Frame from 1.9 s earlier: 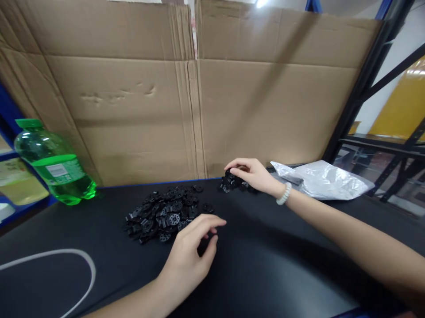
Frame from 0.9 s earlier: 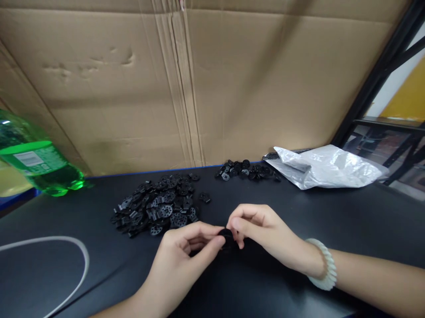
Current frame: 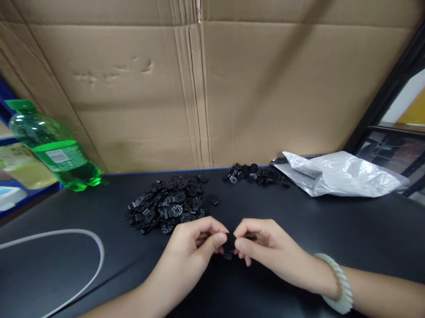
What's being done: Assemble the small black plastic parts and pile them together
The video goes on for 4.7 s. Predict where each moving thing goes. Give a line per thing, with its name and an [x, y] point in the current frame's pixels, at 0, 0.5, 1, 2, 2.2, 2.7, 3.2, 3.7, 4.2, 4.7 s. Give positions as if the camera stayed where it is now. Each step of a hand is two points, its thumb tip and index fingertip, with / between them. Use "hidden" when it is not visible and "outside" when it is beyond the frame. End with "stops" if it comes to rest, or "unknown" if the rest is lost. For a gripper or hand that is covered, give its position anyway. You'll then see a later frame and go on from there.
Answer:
small black plastic clip: hidden hidden hidden [239, 239] [240, 243] [238, 245] [237, 249] [237, 247] [240, 250] [155, 184]
left hand: [225, 231]/[230, 241] [183, 183]/[189, 178] [211, 224]/[226, 220] [237, 245]/[234, 241] [239, 248]/[235, 244] [239, 247]/[238, 243] [237, 249]/[238, 246] [237, 249]/[237, 244] [236, 249]/[240, 247] [173, 184]/[180, 185]
right hand: [234, 241]/[235, 249] [242, 210]/[237, 214] [228, 172]/[227, 174] [241, 243]/[250, 236] [241, 246]/[252, 239] [242, 248]/[248, 239] [238, 248]/[236, 259] [239, 242]/[241, 260] [238, 256]/[255, 262] [243, 225]/[234, 220]

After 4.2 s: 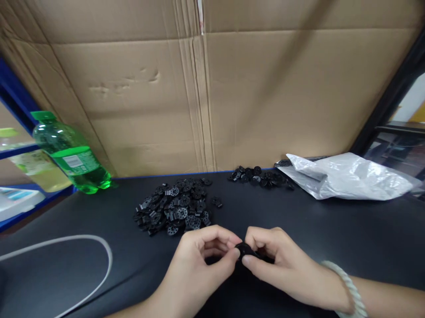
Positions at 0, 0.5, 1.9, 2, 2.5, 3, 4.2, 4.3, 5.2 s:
small black plastic clip: [244, 253] [162, 187] hidden hidden hidden hidden hidden hidden hidden
small black plastic clip: hidden hidden [240, 237] [242, 241] [238, 240] [242, 250] hidden hidden hidden
left hand: [239, 251]/[243, 249] [178, 187]/[185, 188] [243, 257]/[237, 224] [242, 256]/[238, 230] [236, 233]/[238, 248] [238, 240]/[242, 259] [212, 219]/[223, 213] [225, 239]/[241, 234] [237, 260]/[259, 260]
right hand: [242, 258]/[259, 265] [246, 227]/[238, 222] [242, 244]/[247, 240] [244, 246]/[247, 242] [247, 244]/[239, 232] [241, 248]/[249, 246] [273, 184]/[266, 183] [279, 178]/[271, 176] [269, 180]/[263, 182]

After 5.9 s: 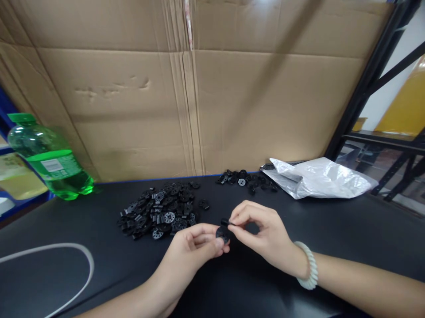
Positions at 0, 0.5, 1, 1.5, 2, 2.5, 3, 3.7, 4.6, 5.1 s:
small black plastic clip: hidden hidden hidden hidden hidden hidden hidden [227, 230] [222, 243] [223, 244]
left hand: [227, 237]/[229, 236] [225, 238]/[227, 234] [222, 233]/[227, 235] [225, 236]/[229, 237] [162, 199]/[168, 201] [201, 233]/[213, 230] [217, 260]/[239, 261] [226, 259]/[228, 223] [226, 246]/[223, 233] [223, 241]/[218, 241]
right hand: [232, 227]/[236, 233] [236, 243]/[233, 248] [223, 239]/[223, 258] [224, 238]/[229, 263] [225, 235]/[222, 256] [233, 213]/[232, 224] [260, 189]/[249, 187] [227, 229]/[224, 225] [225, 237]/[217, 236] [223, 238]/[219, 237]

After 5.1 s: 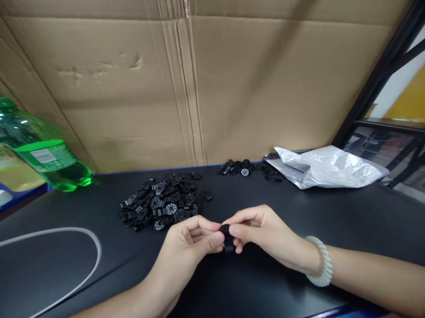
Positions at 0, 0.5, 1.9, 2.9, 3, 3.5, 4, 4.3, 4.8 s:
small black plastic clip: hidden hidden hidden [228, 225] [224, 224] [226, 232] [229, 236] [229, 236] hidden
left hand: [228, 234]/[222, 233] [229, 236]/[224, 238] [227, 252]/[254, 256] [229, 227]/[224, 219] [226, 225]/[224, 219] [226, 230]/[227, 229] [228, 233]/[231, 225] [229, 236]/[233, 231] [157, 184]/[166, 186]
right hand: [228, 231]/[222, 229] [226, 233]/[222, 235] [284, 167]/[271, 170] [236, 242]/[238, 251] [233, 243]/[230, 249] [228, 231]/[235, 242] [231, 231]/[236, 248] [230, 231]/[238, 249] [228, 228]/[225, 244]

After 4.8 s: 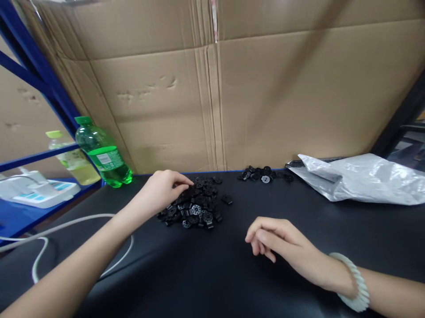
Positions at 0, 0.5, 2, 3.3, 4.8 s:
small black plastic clip: hidden hidden [257, 242] [248, 237] hidden
left hand: [188, 184]/[194, 187] [232, 222]/[243, 222] [257, 260]/[252, 235] [252, 240]/[245, 234] [247, 250]/[266, 262]
right hand: [253, 230]/[249, 245] [269, 189]/[264, 189] [255, 228]/[263, 239] [248, 231]/[251, 240] [264, 178]/[268, 182]

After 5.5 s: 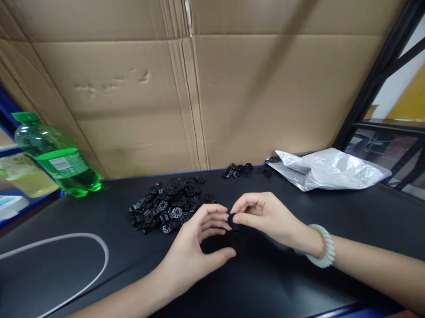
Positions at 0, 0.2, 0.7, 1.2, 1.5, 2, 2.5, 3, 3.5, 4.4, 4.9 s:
small black plastic clip: [234, 223] [233, 224] [230, 230] [229, 233] [229, 235] hidden hidden hidden hidden hidden hidden
small black plastic clip: hidden hidden hidden hidden hidden hidden hidden hidden [242, 208] [232, 236] [233, 240]
left hand: [236, 252]/[229, 216] [237, 256]/[232, 215] [227, 231]/[227, 222] [227, 230]/[228, 223] [226, 230]/[228, 225] [161, 179]/[166, 181] [190, 201]/[205, 202] [224, 240]/[244, 245] [227, 224]/[224, 210] [233, 231]/[229, 229] [233, 234]/[231, 230]
right hand: [231, 220]/[231, 217] [231, 220]/[234, 218] [232, 215]/[234, 229] [230, 229]/[231, 232] [229, 231]/[232, 234] [231, 215]/[225, 219] [238, 197]/[231, 203] [226, 165]/[223, 163] [244, 199]/[241, 203] [233, 228]/[236, 243] [232, 230]/[237, 247]

